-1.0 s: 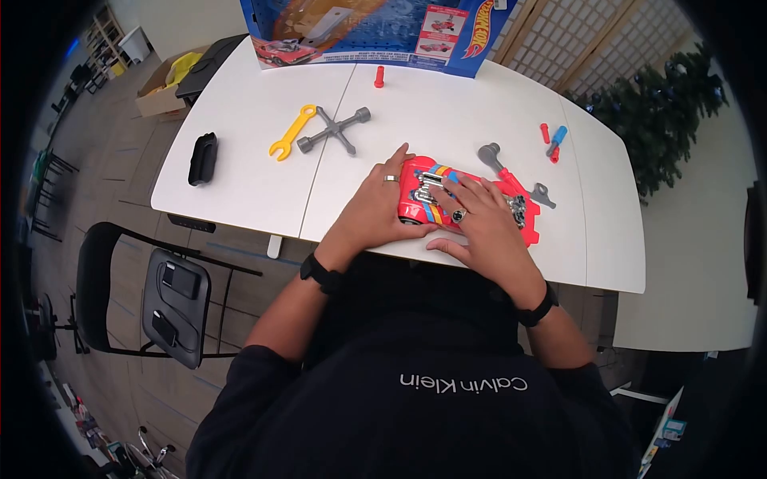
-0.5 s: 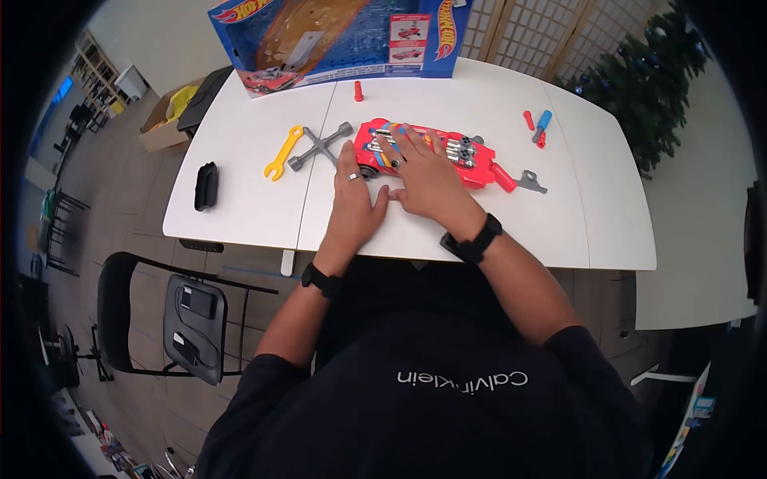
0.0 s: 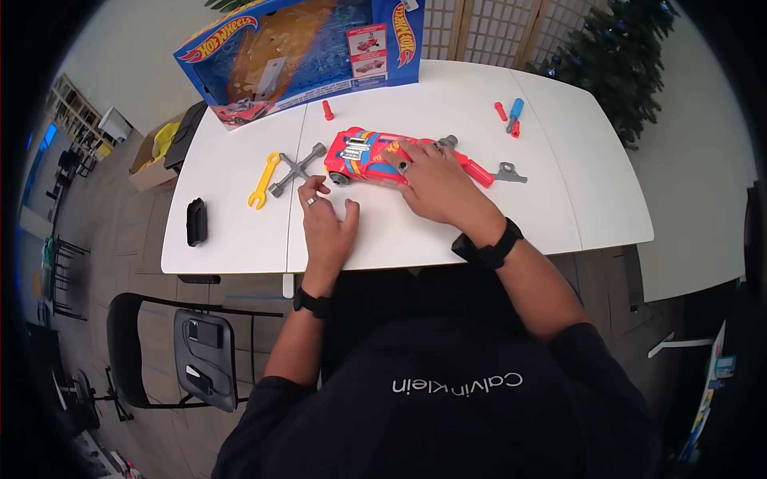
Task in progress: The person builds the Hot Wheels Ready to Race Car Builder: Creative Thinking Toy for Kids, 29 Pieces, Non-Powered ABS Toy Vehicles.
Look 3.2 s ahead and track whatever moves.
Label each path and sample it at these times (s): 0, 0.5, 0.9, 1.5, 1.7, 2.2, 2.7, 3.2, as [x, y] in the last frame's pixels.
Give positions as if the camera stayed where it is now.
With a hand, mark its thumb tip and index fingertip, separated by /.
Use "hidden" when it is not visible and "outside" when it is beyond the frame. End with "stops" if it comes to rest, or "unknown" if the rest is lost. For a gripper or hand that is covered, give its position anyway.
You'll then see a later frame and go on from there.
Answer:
red Hot Wheels toy car: [392, 162] [450, 211] [460, 209] [410, 160] stops
left hand: [349, 199]/[334, 201] [319, 202]/[332, 197] [322, 201]/[335, 199] [316, 203]/[326, 201] [317, 201]/[330, 203] [296, 249]/[298, 224] [294, 246]/[295, 216] [290, 247]/[294, 218]
right hand: [408, 182]/[395, 150] [487, 226]/[466, 203] [480, 232]/[468, 208] [431, 193]/[405, 152] [427, 198]/[409, 159] [564, 223]/[566, 198] stops

